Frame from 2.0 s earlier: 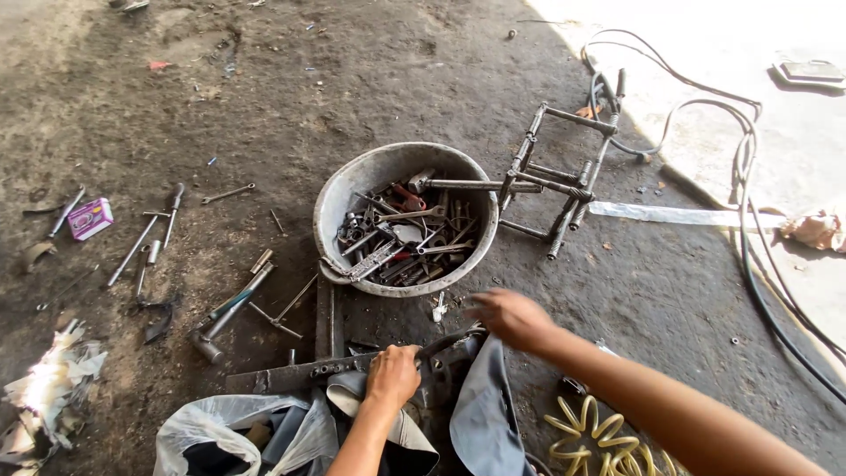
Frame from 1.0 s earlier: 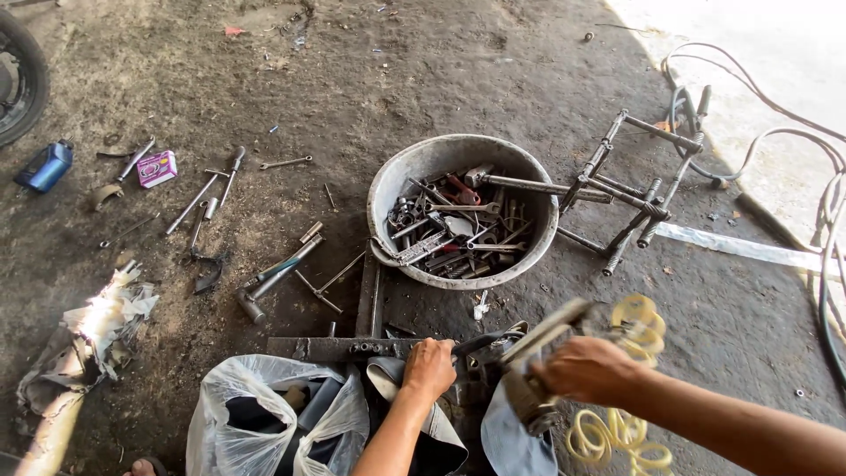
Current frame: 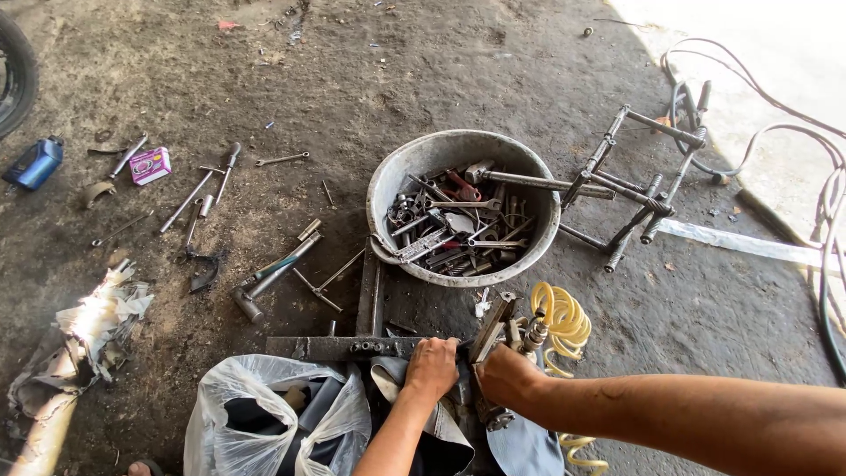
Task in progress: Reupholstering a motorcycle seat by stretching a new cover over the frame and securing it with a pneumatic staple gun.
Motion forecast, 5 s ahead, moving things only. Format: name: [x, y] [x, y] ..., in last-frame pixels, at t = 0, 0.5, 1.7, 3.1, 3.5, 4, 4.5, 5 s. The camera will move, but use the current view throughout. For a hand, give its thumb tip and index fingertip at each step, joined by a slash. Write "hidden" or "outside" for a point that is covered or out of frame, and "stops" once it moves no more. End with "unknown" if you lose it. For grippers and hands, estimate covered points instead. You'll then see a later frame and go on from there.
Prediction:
pneumatic staple gun with yellow coiled hose: [502, 360] [503, 358] [500, 378] [644, 380] [665, 388] stops
motorcycle seat with dark grey vinyl cover: [472, 416] [470, 419] [471, 426] [488, 407] [523, 393] [529, 399] [521, 387] [520, 380]
left hand: [440, 354]/[450, 352] [437, 354]/[458, 316] [437, 376]/[458, 307] [483, 366]/[472, 353] [463, 377]/[454, 341] [504, 355]/[494, 336] [461, 327]/[462, 319] [474, 348]/[477, 326]
right hand: [500, 375]/[514, 373] [508, 375]/[520, 372] [508, 389]/[512, 386] [635, 387]/[630, 361] [513, 361]/[504, 303] [503, 367]/[510, 335] [481, 331]/[498, 331] [485, 348]/[473, 338]

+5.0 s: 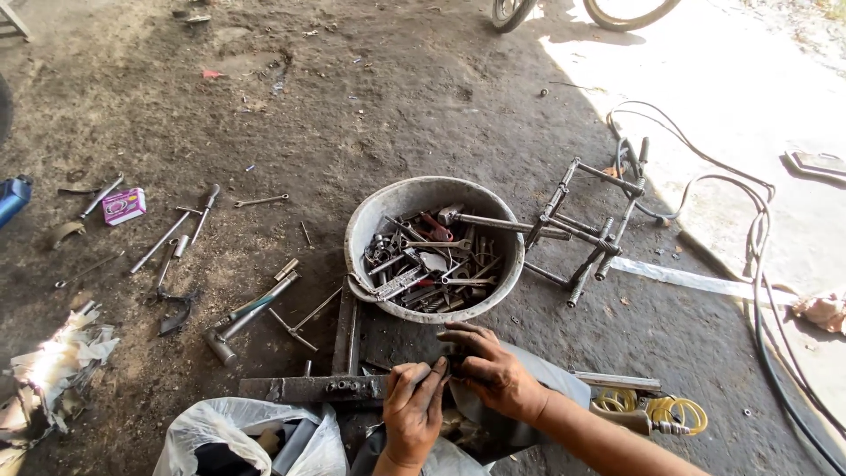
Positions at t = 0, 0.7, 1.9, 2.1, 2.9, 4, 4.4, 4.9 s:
motorcycle seat with dark grey vinyl cover: [489, 407] [489, 419] [490, 439] [491, 435] [486, 428] [485, 424] [489, 441] [479, 443]
left hand: [445, 379]/[447, 357] [429, 384]/[431, 355] [453, 402]/[438, 389] [449, 408]/[420, 374] [427, 391]/[424, 386] [432, 398]/[425, 368] [418, 404]/[417, 382] [416, 424]/[401, 407]
right hand: [455, 378]/[444, 368] [450, 395]/[450, 389] [452, 402]/[434, 377] [455, 391]/[438, 369] [443, 386]/[414, 364] [461, 387]/[445, 378] [446, 394]/[431, 367] [418, 417]/[407, 403]

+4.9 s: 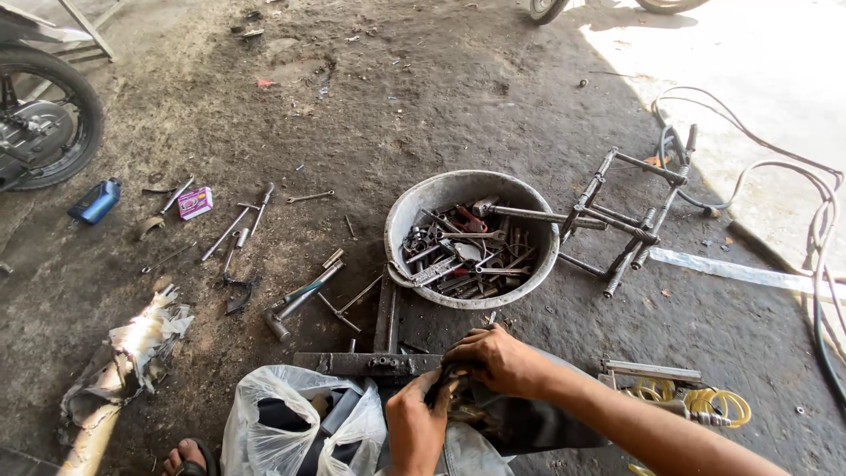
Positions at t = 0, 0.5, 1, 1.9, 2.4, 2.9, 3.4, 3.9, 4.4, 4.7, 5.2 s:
motorcycle seat with dark grey vinyl cover: [513, 410] [511, 410] [508, 407] [488, 400] [439, 401] [446, 428] [446, 423] [525, 377] [524, 384] stops
left hand: [454, 391]/[440, 376] [439, 388]/[439, 385] [443, 379]/[441, 379] [464, 340]/[458, 343] [463, 357]/[445, 360] [468, 370]/[465, 368] [455, 371]/[458, 375] [470, 358]/[462, 335] [470, 363]/[478, 342] [467, 367]/[468, 340] [460, 376]/[461, 347]
right hand: [456, 383]/[446, 370] [444, 386]/[437, 367] [453, 378]/[450, 362] [474, 335]/[466, 325] [467, 360]/[462, 353] [484, 376]/[479, 370] [472, 374]/[477, 372] [469, 336]/[481, 339] [476, 350]/[458, 321] [503, 353]/[496, 315] [490, 379]/[491, 346]

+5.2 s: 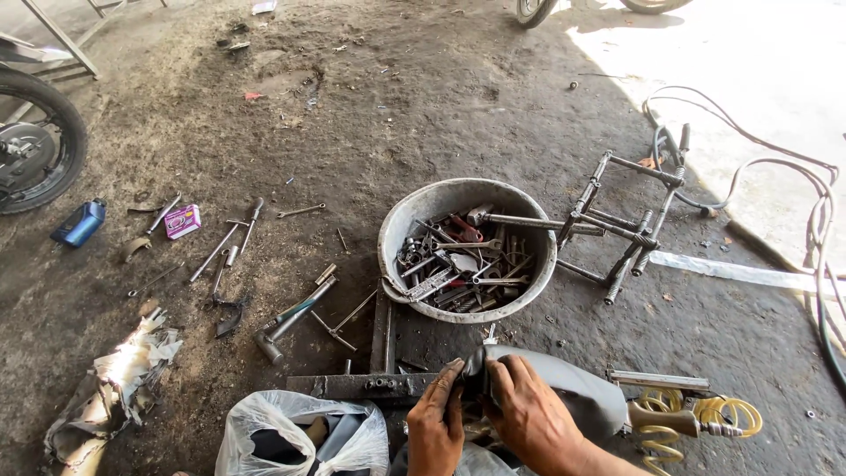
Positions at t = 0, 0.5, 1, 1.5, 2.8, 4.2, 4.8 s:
motorcycle seat with dark grey vinyl cover: [526, 403] [522, 406] [517, 398] [520, 405] [517, 408] [517, 420] [509, 423]
left hand: [458, 396]/[458, 365] [468, 391]/[464, 364] [449, 386]/[450, 358] [467, 394]/[457, 361] [466, 389]/[454, 367] [437, 414]/[414, 394] [430, 402]/[430, 398]
right hand: [489, 397]/[489, 363] [493, 384]/[500, 382] [466, 399]/[469, 389] [468, 415]/[475, 394] [465, 378]/[458, 359] [443, 392]/[428, 373] [452, 375]/[436, 358]

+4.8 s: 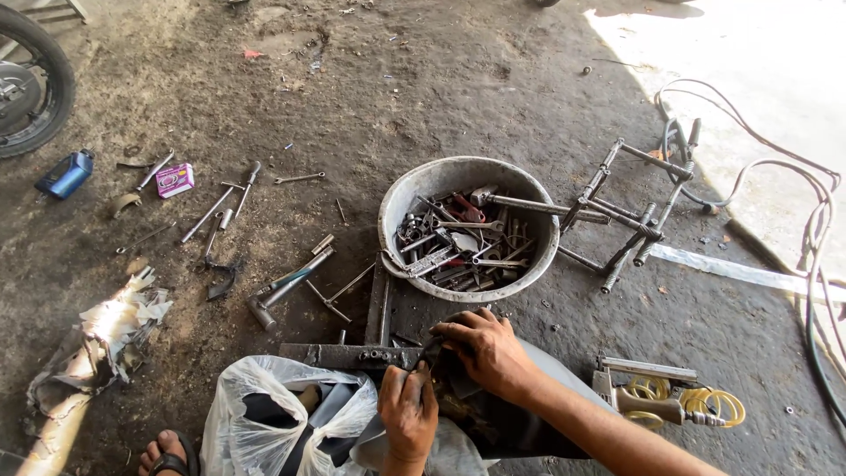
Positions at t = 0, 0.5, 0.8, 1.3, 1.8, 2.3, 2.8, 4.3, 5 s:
motorcycle seat with dark grey vinyl cover: [505, 399] [513, 404] [511, 399] [516, 398] [517, 395] [520, 389] [518, 392] [506, 394] [502, 401]
left hand: [428, 376]/[428, 373] [435, 390]/[426, 367] [421, 378]/[418, 362] [451, 372]/[439, 342] [445, 373]/[442, 342] [453, 362]/[446, 326] [457, 371]/[451, 347] [435, 379]/[430, 349] [454, 383]/[437, 355]
right hand: [451, 352]/[436, 334] [446, 358]/[439, 342] [450, 355]/[442, 338] [466, 351]/[457, 337] [462, 354]/[453, 337] [460, 361]/[445, 327] [455, 376]/[432, 319] [456, 379]/[450, 347] [468, 399]/[451, 338]

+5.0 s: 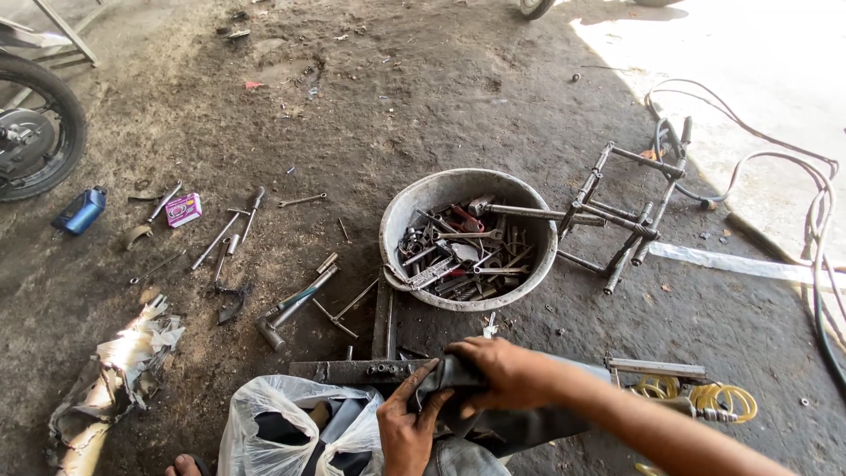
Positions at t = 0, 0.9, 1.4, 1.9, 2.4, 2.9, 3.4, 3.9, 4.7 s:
motorcycle seat with dark grey vinyl cover: [502, 409] [508, 391] [503, 391] [504, 395] [504, 400] [508, 396] [510, 397] [508, 396] [515, 390]
left hand: [453, 392]/[435, 364] [446, 397]/[429, 361] [448, 406]/[430, 365] [441, 404]/[436, 369] [432, 400]/[427, 371] [420, 407]/[420, 385] [438, 397]/[430, 397] [435, 374]/[428, 347] [445, 382]/[438, 357]
right hand: [468, 407]/[450, 347] [418, 421]/[432, 384] [424, 405]/[428, 407] [437, 400]/[433, 401] [429, 387]/[423, 378] [442, 371]/[427, 357] [451, 368]/[435, 358] [433, 366]/[424, 340] [451, 382]/[461, 320]

